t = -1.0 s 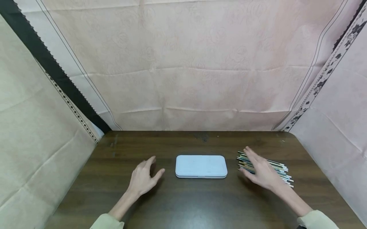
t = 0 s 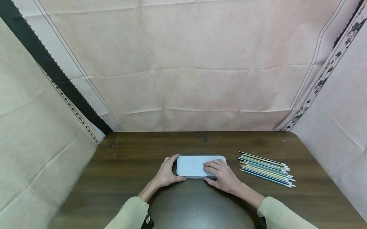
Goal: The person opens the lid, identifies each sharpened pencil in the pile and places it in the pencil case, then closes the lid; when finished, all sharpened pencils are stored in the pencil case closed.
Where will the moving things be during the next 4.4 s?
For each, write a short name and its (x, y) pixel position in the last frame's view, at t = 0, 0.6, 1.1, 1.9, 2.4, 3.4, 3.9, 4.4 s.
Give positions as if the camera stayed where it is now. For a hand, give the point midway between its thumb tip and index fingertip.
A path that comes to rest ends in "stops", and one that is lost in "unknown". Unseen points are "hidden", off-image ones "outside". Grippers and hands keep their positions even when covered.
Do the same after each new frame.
light blue hinged pencil case: (201, 167) (201, 167) (201, 166) (202, 162) stops
right hand: (202, 174) (201, 173) (207, 167) (220, 147) (223, 143) (224, 142) (249, 158) (271, 180)

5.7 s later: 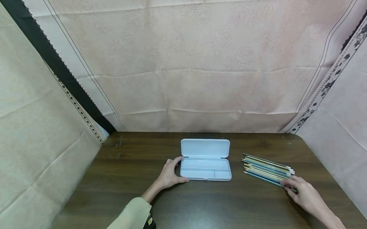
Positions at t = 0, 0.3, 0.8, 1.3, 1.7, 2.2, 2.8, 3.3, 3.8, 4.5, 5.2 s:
teal pencil: (267, 177) (267, 177) (266, 178) (254, 174) (243, 170) (223, 167) (213, 166) (206, 167) stops
right hand: (282, 188) (281, 187) (279, 186) (264, 179) (251, 174) (235, 170) (225, 168) (218, 167) (216, 167) (236, 163) (275, 178)

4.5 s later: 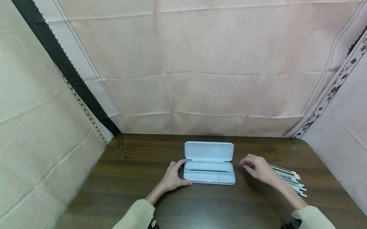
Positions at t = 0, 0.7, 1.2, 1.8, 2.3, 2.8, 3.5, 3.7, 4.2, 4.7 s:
teal pencil: hidden hidden (274, 181) (274, 181) (274, 182) (273, 181) (271, 180) (269, 179) (263, 177) (252, 173)
right hand: (240, 167) (279, 182) (289, 187) (289, 188) (288, 188) (287, 188) (285, 186) (284, 186) (276, 182) (264, 178)

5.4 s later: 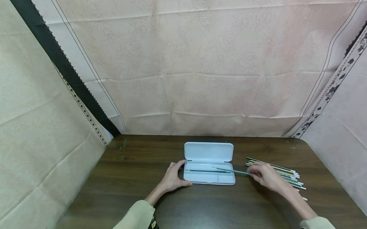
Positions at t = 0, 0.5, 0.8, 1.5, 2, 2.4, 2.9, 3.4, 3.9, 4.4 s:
teal pencil: (238, 172) (227, 170) (221, 171) (211, 171) stops
right hand: (247, 174) (239, 174) (233, 173) (223, 173) (220, 173) (221, 172) (252, 171) (277, 181) (285, 186) (286, 186)

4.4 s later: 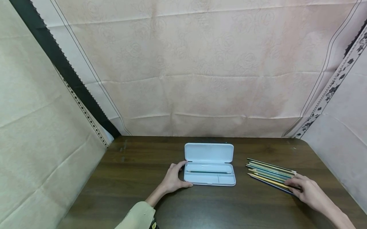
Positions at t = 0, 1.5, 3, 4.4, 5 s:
yellow pencil: (274, 182) (270, 180) (241, 173) (217, 170) (210, 169)
right hand: (286, 187) (281, 185) (249, 176) (224, 172) (219, 171)

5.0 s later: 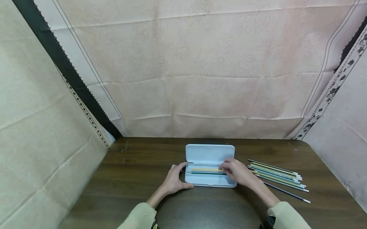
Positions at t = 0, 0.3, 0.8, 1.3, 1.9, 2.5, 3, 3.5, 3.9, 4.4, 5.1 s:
right hand: (220, 172) (219, 172) (219, 172) (242, 170) (269, 179) (284, 185) (292, 187) (293, 187) (292, 188) (292, 188) (286, 185)

